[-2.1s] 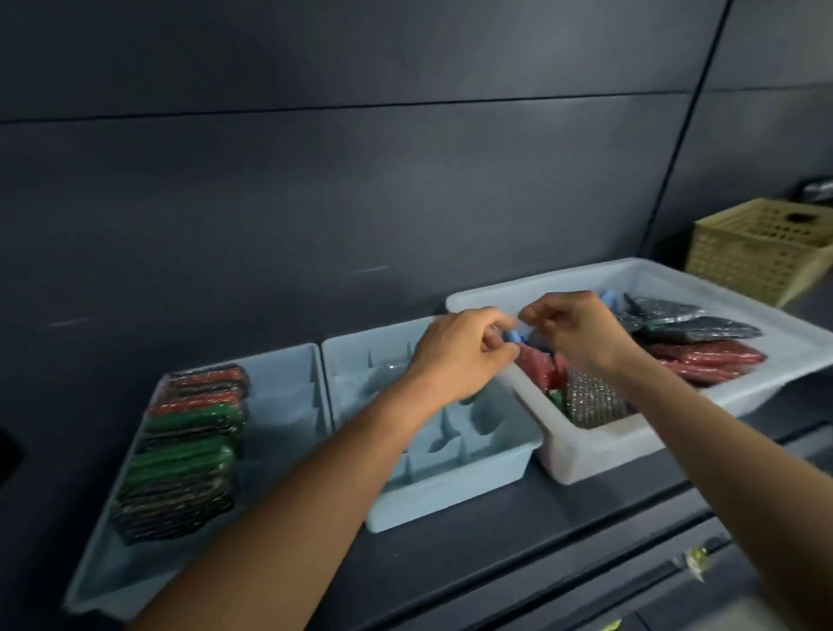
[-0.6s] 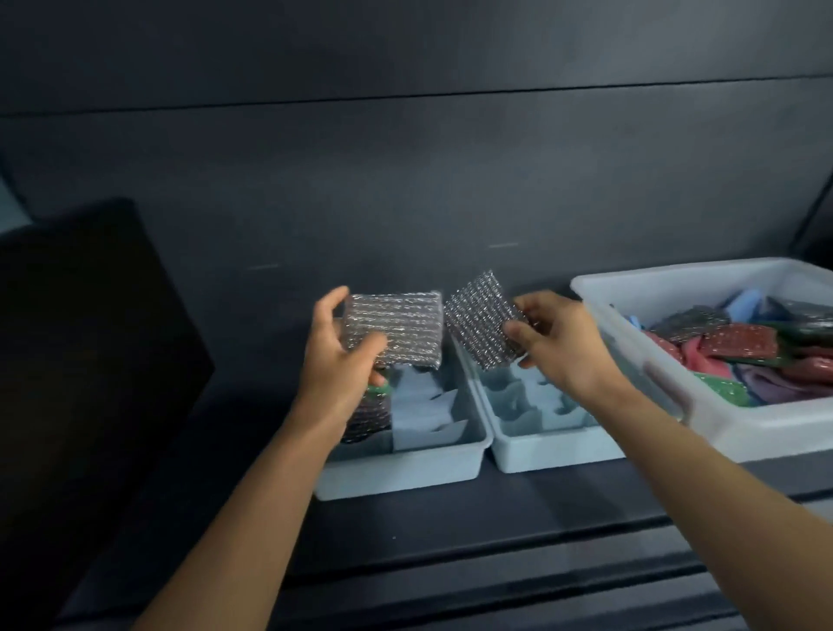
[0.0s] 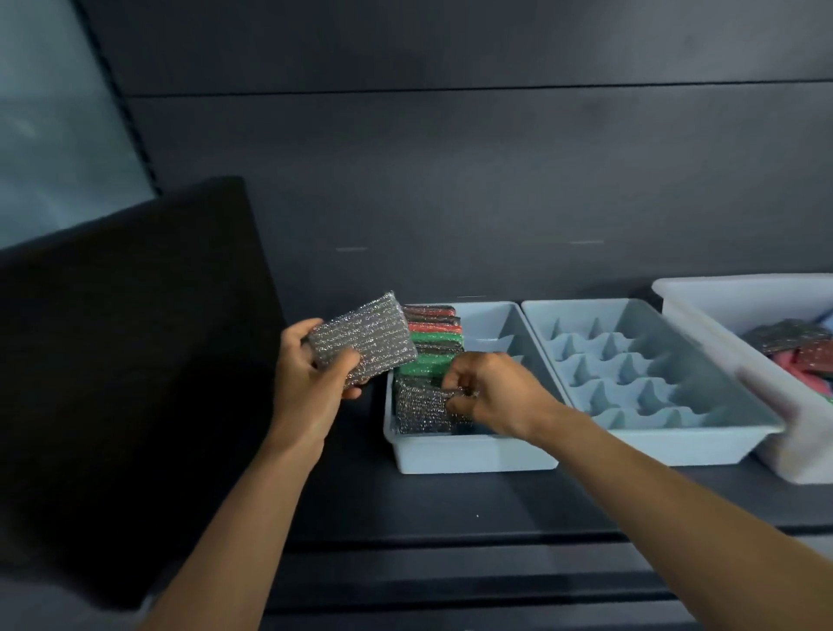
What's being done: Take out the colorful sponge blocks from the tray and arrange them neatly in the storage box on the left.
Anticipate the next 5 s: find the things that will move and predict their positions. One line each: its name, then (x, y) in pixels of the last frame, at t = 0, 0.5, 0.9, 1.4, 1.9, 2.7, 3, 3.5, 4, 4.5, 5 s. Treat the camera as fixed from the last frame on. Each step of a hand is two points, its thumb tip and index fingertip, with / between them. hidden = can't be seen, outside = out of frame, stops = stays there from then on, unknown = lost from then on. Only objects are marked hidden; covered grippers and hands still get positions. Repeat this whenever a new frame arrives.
silver-grey sponge: (363, 338) (431, 394) (438, 419) (441, 412) stops
bright red sponge: (768, 356) (768, 356) (768, 356) (768, 356) (768, 356) (770, 279) (633, 286) (420, 311) (379, 314) (419, 316) (486, 310)
red sponge: (816, 358) (816, 358) (816, 358) (816, 358) (825, 332) outside (731, 279) (506, 325) (437, 404) (432, 418) (460, 402)
left hand: (353, 351)/(324, 320) (414, 390)/(408, 364) (434, 420)/(422, 398) (580, 336)/(573, 330) (807, 330)/(796, 318) (759, 277)/(750, 271) (623, 286)/(612, 279) (405, 309)/(399, 304) (360, 309)/(352, 307) (402, 318)/(393, 311) (470, 314)/(472, 281)
right hand: (449, 402)/(444, 391) (479, 399)/(462, 394) (465, 416)/(465, 406) (608, 347)/(606, 349) outside/(826, 329) outside (742, 266)/(761, 254) (526, 340)/(536, 336) (476, 415)/(473, 403) (460, 421)/(446, 410) (518, 299)/(516, 271)

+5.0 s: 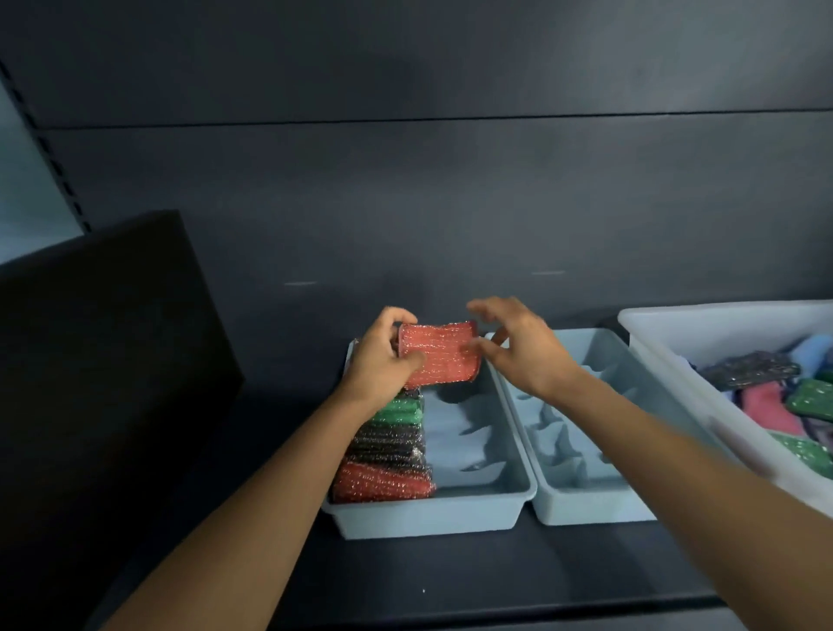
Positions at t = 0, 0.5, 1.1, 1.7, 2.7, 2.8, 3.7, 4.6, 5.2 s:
bright red sponge: (439, 353) (457, 338) (457, 362) (436, 359) (436, 359) (436, 359) hidden hidden hidden
green sponge: (803, 454) (803, 454) (803, 454) (803, 454) (700, 319) (618, 302) (379, 296) (468, 332) (436, 352)
dark silver sponge: (747, 370) (747, 370) (747, 370) (764, 371) (696, 269) (653, 264) (441, 358) (457, 344) (457, 344)
left hand: (419, 359)/(420, 325) (443, 339)/(439, 330) (458, 345)/(458, 324) (780, 377)/(779, 364) (674, 311)/(667, 274) (593, 294)/(593, 254) (369, 296)/(349, 280) (431, 347)/(422, 341) (420, 334)/(422, 334)
right hand: (470, 343)/(468, 311) (499, 359)/(483, 341) (520, 364)/(510, 344) (826, 375)/(793, 365) (728, 272)/(733, 291) (683, 265)/(692, 282) (463, 345)/(455, 337) (476, 330)/(475, 317) (444, 337)/(444, 325)

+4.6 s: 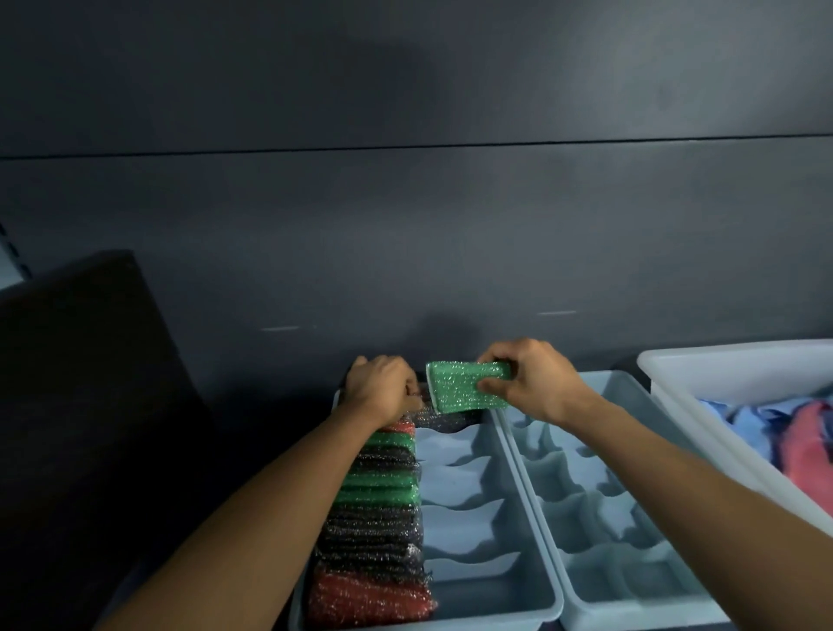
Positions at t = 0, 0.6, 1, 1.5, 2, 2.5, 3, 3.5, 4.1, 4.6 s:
green sponge: (467, 386) (431, 405) (434, 413) (453, 408) stops
silver-grey sponge: hidden hidden hidden hidden hidden (726, 465) (751, 359) (506, 359) (359, 381) (380, 384)
green sponge: outside outside outside outside outside outside (832, 377) (609, 364) (442, 434) (439, 440)
left hand: (425, 398)/(415, 390) (413, 382)/(414, 381) (418, 390)/(415, 388) (467, 384)/(471, 372) (774, 422)/(778, 409) (717, 463)/(698, 414) (750, 361)/(716, 350) (497, 355)/(478, 303) (358, 381)/(337, 348) (372, 387)/(361, 362)
right hand: (476, 383)/(475, 367) (440, 390)/(439, 373) (453, 404)/(448, 389) (512, 416)/(506, 387) outside outside outside (623, 358)/(646, 349) (470, 417)/(458, 407) (468, 427)/(456, 408)

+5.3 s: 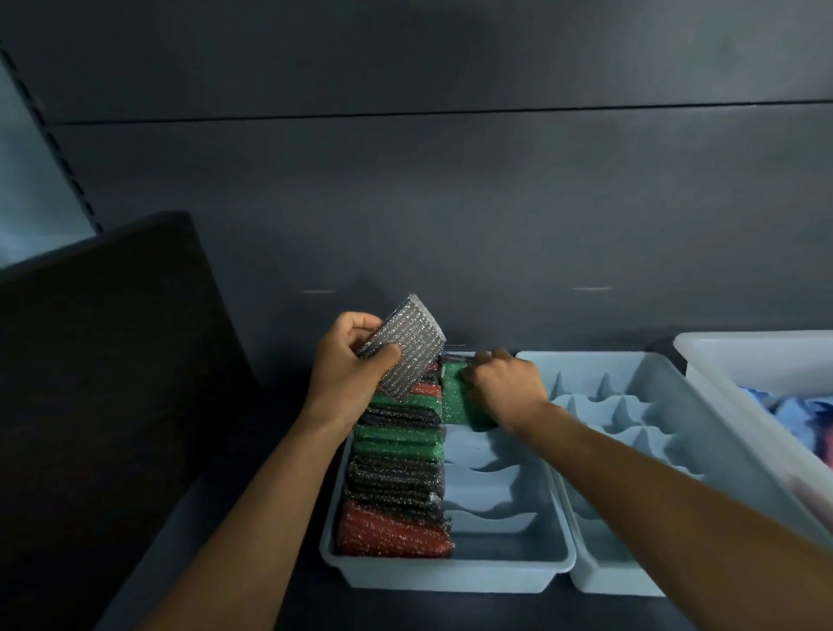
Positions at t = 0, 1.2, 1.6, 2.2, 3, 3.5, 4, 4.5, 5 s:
silver-grey sponge: (402, 345) (492, 406) stops
green sponge: (463, 396) (487, 381) stops
red sponge: outside outside outside outside outside (777, 325) (505, 345) (461, 384) (478, 399)
red sponge: hidden hidden outside outside outside (807, 382) (526, 399) (439, 334) (399, 345)
left hand: (397, 348)/(385, 324) (488, 397)/(484, 368) (749, 404)/(740, 382) outside (785, 368)/(820, 377) (722, 331)/(736, 348) (482, 339)/(483, 349) (417, 342)/(424, 348) (377, 339)/(381, 342)
right hand: (467, 384)/(467, 374) (525, 395)/(514, 370) (741, 405)/(729, 395) outside outside (817, 307)/(803, 330) (519, 344)/(532, 364) (464, 373)/(467, 349) (498, 387)/(499, 378)

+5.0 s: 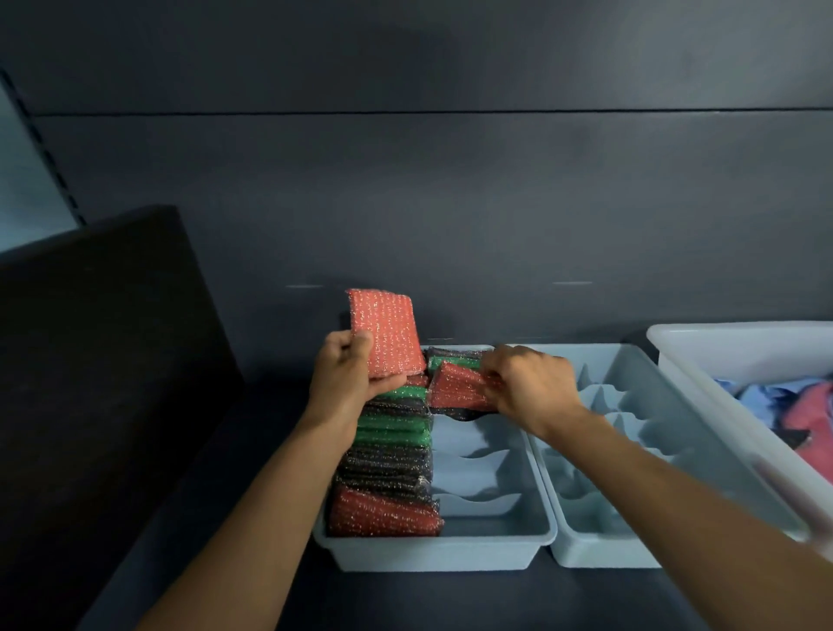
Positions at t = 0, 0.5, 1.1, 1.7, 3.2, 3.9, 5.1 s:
red sponge: (387, 333) (431, 346) (476, 419) (468, 402) stops
silver-grey sponge: (794, 437) (794, 437) (794, 437) hidden (597, 336) (377, 346) (465, 437)
red sponge: hidden hidden hidden hidden (732, 328) (461, 424) (469, 399)
left hand: (365, 329)/(369, 333) (411, 343)/(415, 340) (478, 401)/(472, 391) (665, 387)/(652, 374) (563, 343)/(555, 306) (356, 356)/(341, 332) (452, 426)/(457, 406)
right hand: (482, 376)/(483, 368) (489, 390)/(476, 374) (518, 402)/(495, 395) (686, 390)/(663, 378) (744, 330)/(746, 319) (475, 407)/(463, 395) (489, 420)/(475, 410)

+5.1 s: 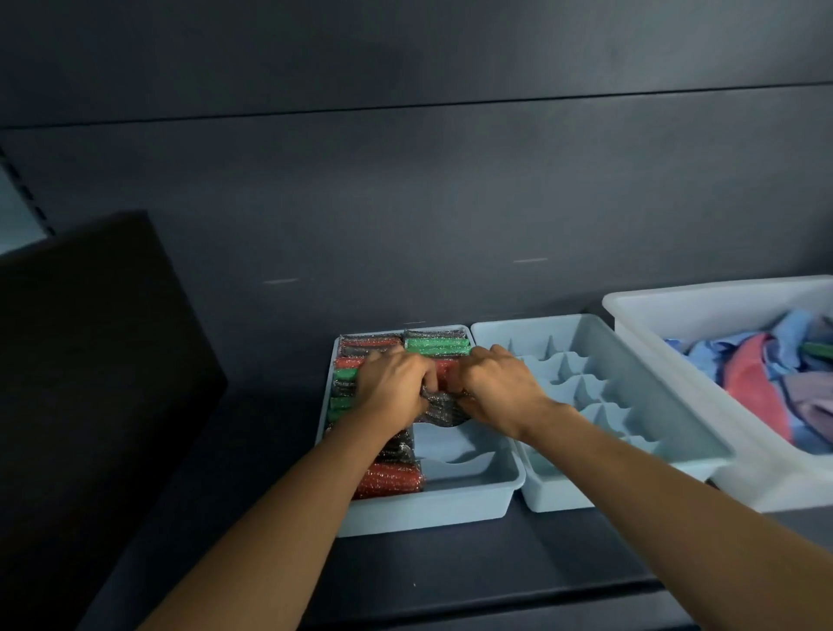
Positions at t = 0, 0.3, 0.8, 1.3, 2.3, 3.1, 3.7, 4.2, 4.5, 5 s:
green sponge: outside outside outside outside (707, 327) (454, 412) (464, 413) stops
silver-grey sponge: outside outside outside outside (671, 332) (370, 361) (429, 403) (461, 438) (472, 440) (483, 434)
left hand: (430, 400)/(434, 381) (440, 408)/(434, 377) (650, 374)/(639, 359) (744, 362)/(731, 369) (665, 324)/(650, 289) (351, 346)/(323, 313) (416, 399)/(412, 363) (449, 424)/(443, 395) (466, 422)/(454, 388) (691, 369)/(677, 348)
right hand: (463, 390)/(450, 384) (473, 396)/(462, 373) (653, 356)/(642, 348) outside (680, 327)/(682, 308) (461, 404)/(457, 385) (496, 404)/(463, 391) (496, 423)/(462, 402) (513, 409)/(479, 395) (721, 354)/(684, 341)

